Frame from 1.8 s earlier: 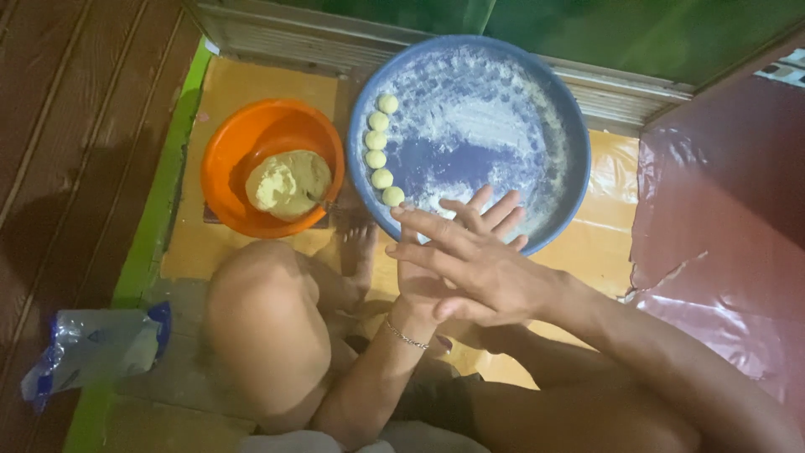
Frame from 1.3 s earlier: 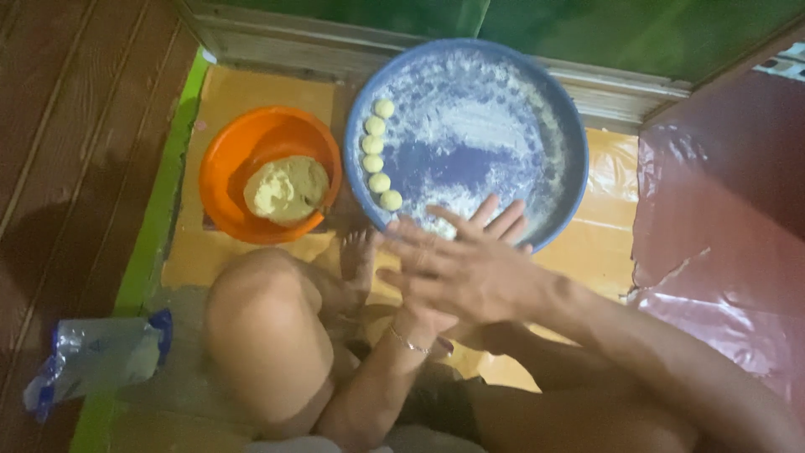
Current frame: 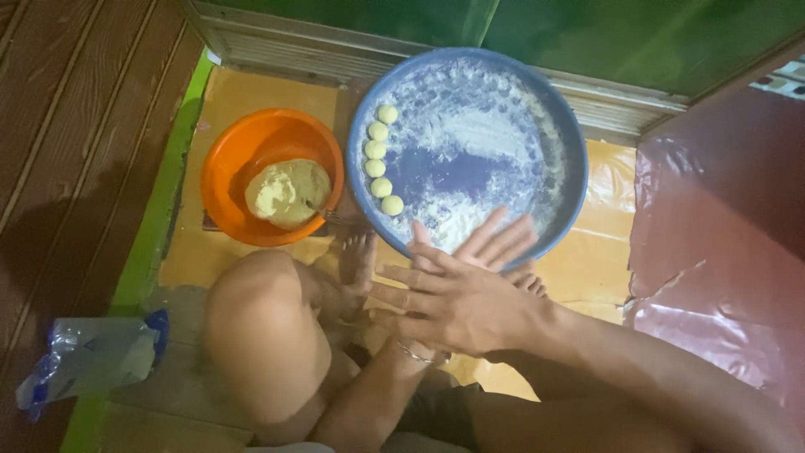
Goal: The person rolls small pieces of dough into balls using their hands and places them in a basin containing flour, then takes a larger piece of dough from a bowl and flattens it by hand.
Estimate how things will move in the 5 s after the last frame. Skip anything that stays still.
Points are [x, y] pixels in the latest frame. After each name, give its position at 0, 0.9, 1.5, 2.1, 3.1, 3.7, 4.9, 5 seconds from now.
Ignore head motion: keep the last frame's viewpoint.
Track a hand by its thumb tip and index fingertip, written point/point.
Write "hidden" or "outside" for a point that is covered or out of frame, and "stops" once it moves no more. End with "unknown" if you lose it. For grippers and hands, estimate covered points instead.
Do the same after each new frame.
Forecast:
left hand: [403, 226]/[504, 204] [394, 232]/[480, 198] [391, 225]/[478, 191] [408, 214]/[490, 187] [386, 217]/[476, 186] [395, 226]/[486, 196] [403, 225]/[491, 200] [385, 217]/[470, 185]
right hand: [411, 339]/[398, 326] [422, 289]/[398, 269] [412, 317]/[399, 298] [419, 322]/[406, 304] [432, 300]/[406, 283] [418, 319]/[398, 300] [488, 284]/[480, 244] [415, 325]/[401, 300]

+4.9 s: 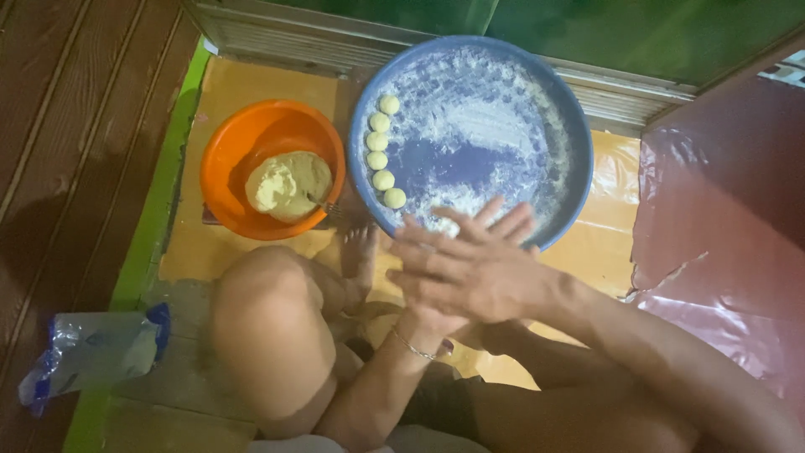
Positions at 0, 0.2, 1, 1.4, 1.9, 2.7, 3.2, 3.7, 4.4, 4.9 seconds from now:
left hand: [403, 220]/[492, 192] [385, 212]/[471, 178] [402, 221]/[473, 179] [389, 211]/[484, 185] [426, 224]/[493, 198] [388, 221]/[470, 185] [385, 210]/[473, 175] [418, 217]/[492, 191] [410, 221]/[500, 193] [403, 231]/[491, 193]
right hand: [490, 278]/[481, 238] [417, 320]/[403, 295] [409, 327]/[400, 314] [418, 336]/[393, 317] [425, 322]/[400, 301] [421, 308]/[398, 286] [433, 303]/[403, 289] [420, 330]/[382, 316] [420, 321]/[404, 308] [431, 295]/[399, 280]

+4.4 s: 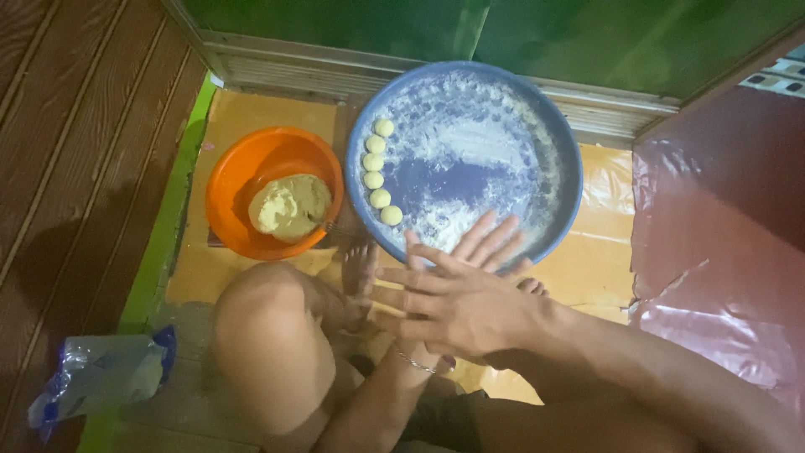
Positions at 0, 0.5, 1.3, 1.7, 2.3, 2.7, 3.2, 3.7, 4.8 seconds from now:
left hand: [401, 234]/[487, 205] [395, 244]/[480, 205] [388, 225]/[470, 192] [371, 227]/[456, 187] [396, 234]/[474, 203] [393, 229]/[468, 194] [403, 242]/[496, 213] [381, 231]/[466, 195] [372, 223]/[466, 189]
right hand: [412, 330]/[397, 318] [423, 305]/[392, 291] [430, 319]/[404, 302] [416, 335]/[406, 307] [419, 303]/[396, 293] [416, 324]/[396, 308] [419, 330]/[398, 311] [428, 314]/[393, 300] [419, 320]/[398, 305]

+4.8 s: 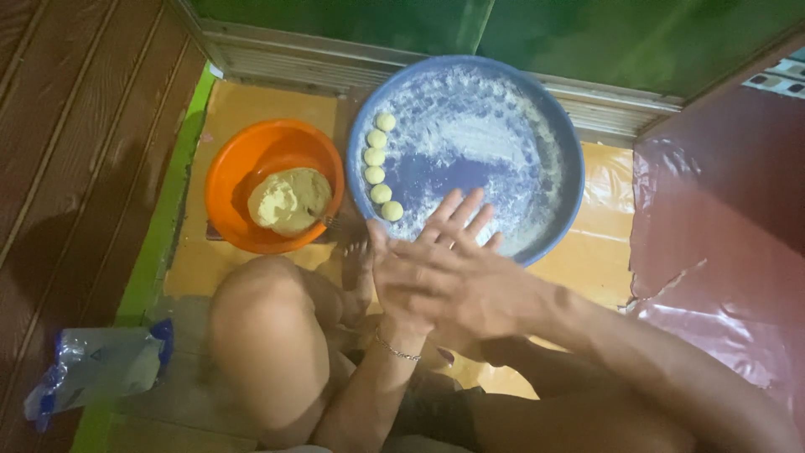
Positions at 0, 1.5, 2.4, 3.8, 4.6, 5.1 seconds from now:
left hand: [373, 219]/[468, 186] [389, 231]/[467, 192] [401, 234]/[478, 203] [424, 245]/[497, 210] [388, 226]/[473, 195] [418, 252]/[492, 206]
right hand: [420, 316]/[398, 301] [415, 328]/[400, 305] [421, 307]/[403, 290] [418, 309]/[395, 293] [420, 310]/[403, 295] [414, 341]/[384, 329]

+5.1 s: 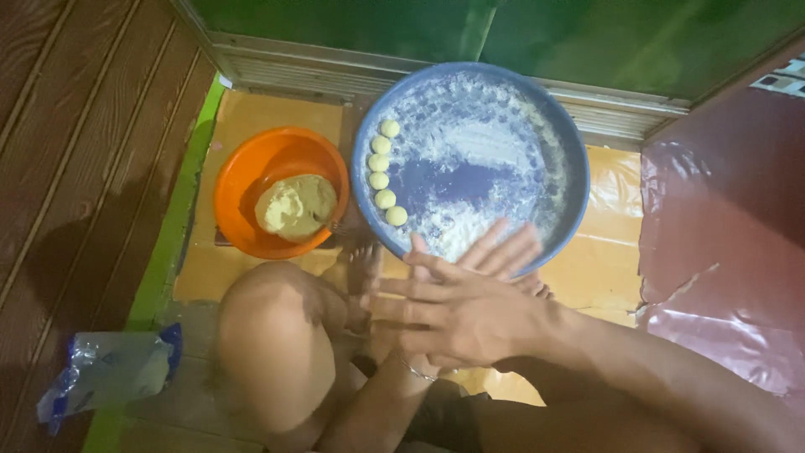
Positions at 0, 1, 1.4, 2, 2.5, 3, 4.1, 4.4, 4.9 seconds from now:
left hand: [419, 256]/[493, 211] [389, 227]/[477, 197] [406, 239]/[489, 205] [397, 230]/[486, 200] [404, 238]/[495, 207] [404, 248]/[476, 203] [399, 235]/[480, 199] [404, 232]/[485, 199] [409, 236]/[496, 207]
right hand: [415, 345]/[385, 333] [416, 340]/[382, 328] [417, 359]/[396, 335] [437, 311]/[387, 299] [419, 341]/[389, 323] [424, 323]/[387, 295] [432, 328]/[383, 315] [440, 328]/[400, 310] [420, 342]/[396, 323]

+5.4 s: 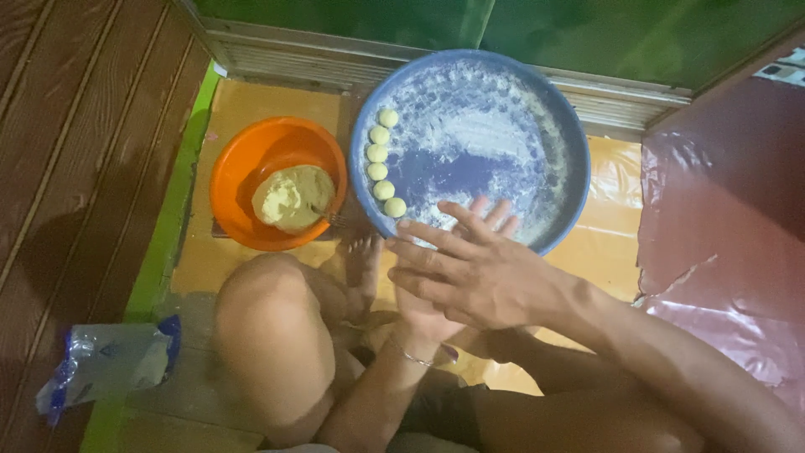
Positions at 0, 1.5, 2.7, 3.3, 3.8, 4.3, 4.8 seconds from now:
small yellow dough ball: hidden hidden [439, 272] [431, 273] [404, 263] [401, 258] [401, 175]
left hand: [388, 227]/[464, 190] [389, 223]/[480, 190] [412, 218]/[471, 202] [379, 217]/[454, 199] [336, 216]/[413, 174] [340, 211]/[409, 183] [342, 203]/[364, 190]
right hand: [429, 306]/[406, 292] [432, 319]/[388, 314] [467, 297]/[407, 242] [521, 246]/[441, 198] [423, 289]/[403, 237] [404, 281]/[380, 239] [404, 190]/[396, 163]

